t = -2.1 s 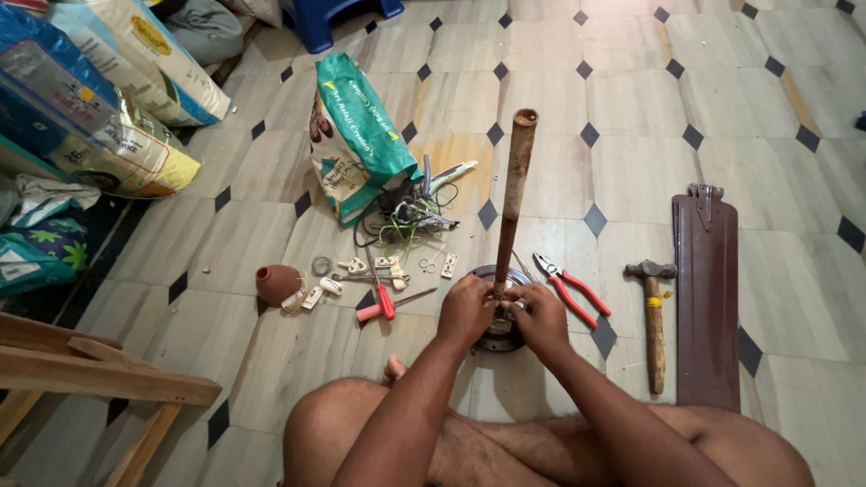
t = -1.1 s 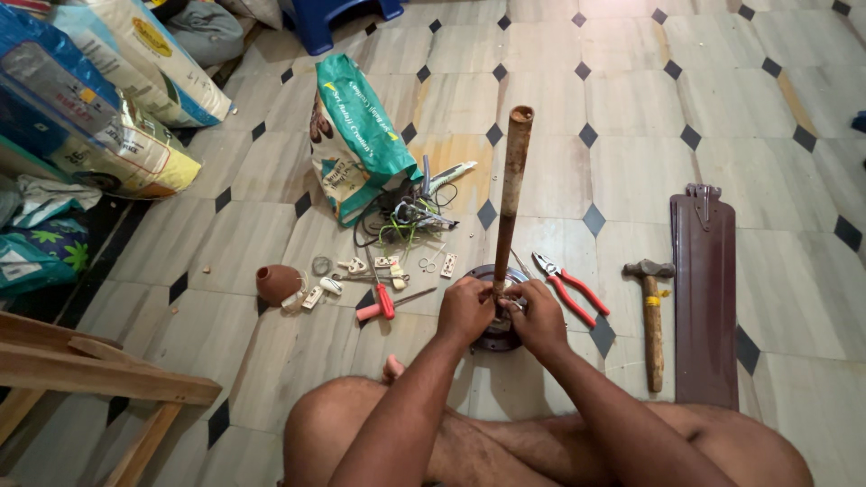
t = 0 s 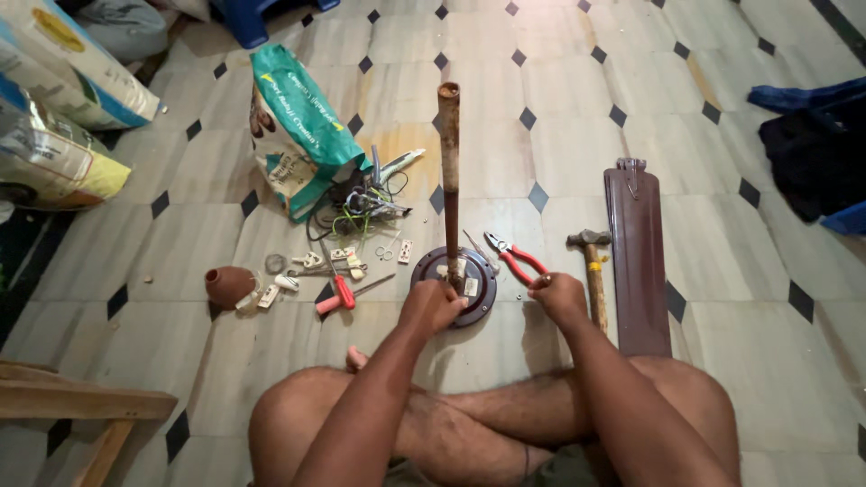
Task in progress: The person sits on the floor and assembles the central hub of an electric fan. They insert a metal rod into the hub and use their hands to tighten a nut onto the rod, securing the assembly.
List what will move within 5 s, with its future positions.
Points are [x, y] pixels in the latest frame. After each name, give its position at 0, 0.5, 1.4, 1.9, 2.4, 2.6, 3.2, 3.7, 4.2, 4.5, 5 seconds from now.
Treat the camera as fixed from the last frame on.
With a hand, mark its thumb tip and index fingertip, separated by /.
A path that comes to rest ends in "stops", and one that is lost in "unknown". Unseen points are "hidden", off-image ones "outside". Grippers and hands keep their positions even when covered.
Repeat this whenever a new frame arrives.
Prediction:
rusty metal rod: [451, 185] [454, 184] [454, 184] [454, 184] [461, 182] [460, 180] [459, 180] [460, 182] [467, 172] [460, 183] [467, 173]
small metal nut: [518, 296] hidden hidden [464, 288] [464, 281] [465, 278] [468, 278] hidden hidden hidden hidden
left hand: [464, 304]/[456, 303] [487, 321]/[484, 316] [484, 293]/[481, 287] [461, 286]/[461, 284] [463, 287]/[453, 282] [459, 278]/[447, 255] [463, 281]/[462, 265] [465, 277]/[465, 269] [466, 275]/[465, 263] stops
right hand: [529, 293]/[532, 287] [523, 294]/[524, 291] [490, 290]/[490, 289] [469, 290]/[467, 284] [468, 288]/[470, 280] [471, 282]/[475, 274] stops

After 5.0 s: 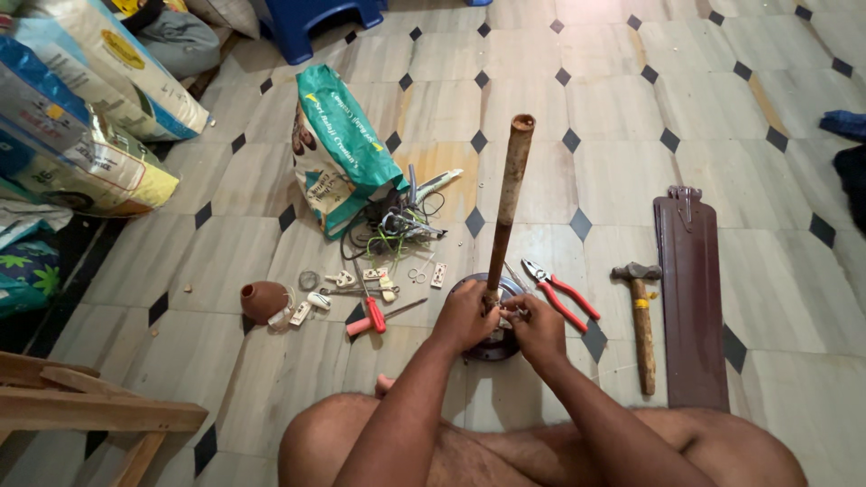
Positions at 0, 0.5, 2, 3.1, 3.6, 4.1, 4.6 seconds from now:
rusty metal rod: [506, 211] [501, 217] [490, 221] [502, 228] stops

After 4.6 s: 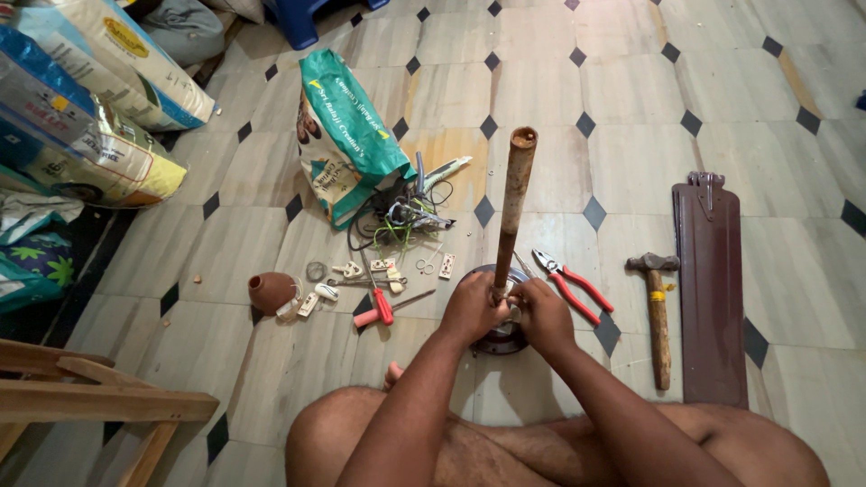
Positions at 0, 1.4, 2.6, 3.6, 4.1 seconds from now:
rusty metal rod: [511, 214] [518, 199] [519, 208] [538, 210] [538, 203]

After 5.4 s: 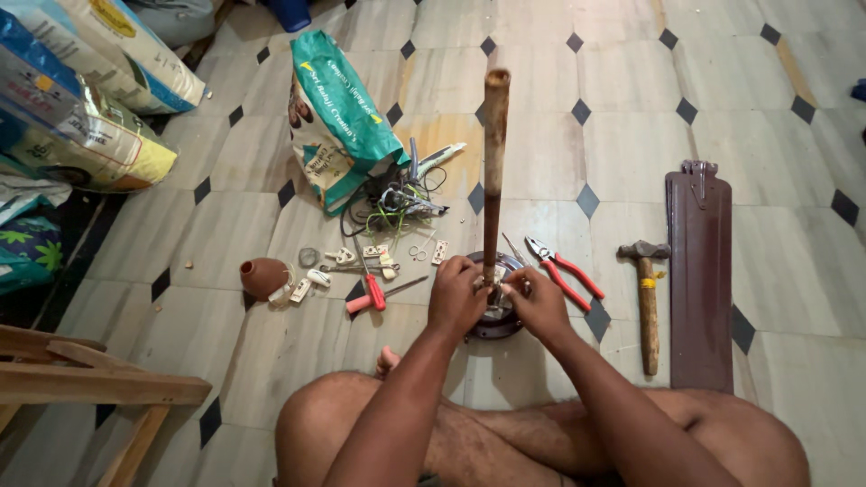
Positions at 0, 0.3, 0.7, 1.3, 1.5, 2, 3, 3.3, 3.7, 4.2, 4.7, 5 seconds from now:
rusty metal rod: [492, 179] [504, 191] [499, 192] [508, 199] [504, 192] stops

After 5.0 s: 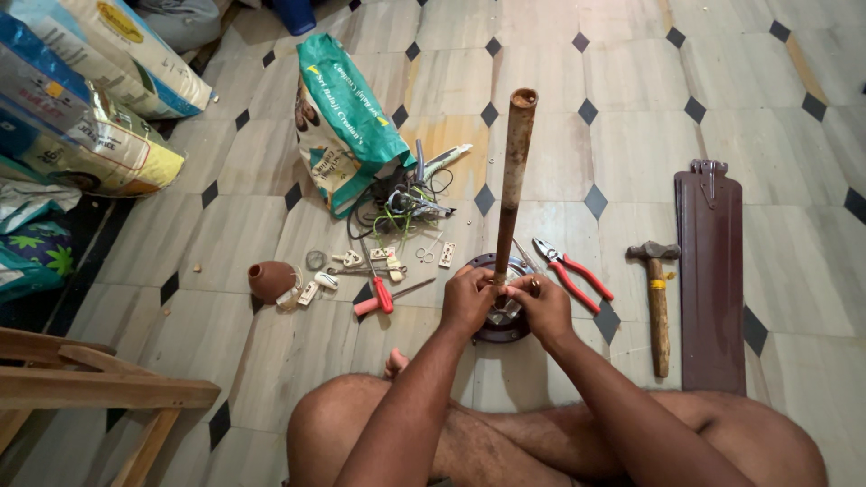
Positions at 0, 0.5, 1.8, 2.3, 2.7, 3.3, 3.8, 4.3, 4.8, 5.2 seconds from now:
right hand: [507, 289]/[510, 289] [520, 283]/[520, 284] [511, 291]/[514, 291] [509, 294]/[514, 294] [509, 295]/[514, 290] [510, 296]/[515, 289] [510, 291]/[517, 285] [511, 293]/[516, 292] [519, 302]/[511, 291] [510, 298]/[522, 297]

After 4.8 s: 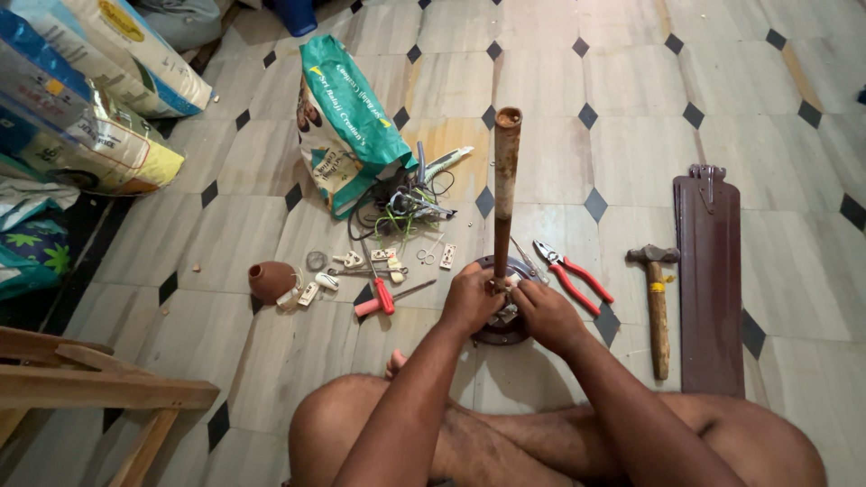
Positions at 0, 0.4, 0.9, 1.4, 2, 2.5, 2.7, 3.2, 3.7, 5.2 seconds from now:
rusty metal rod: [503, 198] [518, 198] [521, 194] [517, 195] [514, 192] [522, 191] [523, 191] [520, 194] [519, 196] [505, 190]

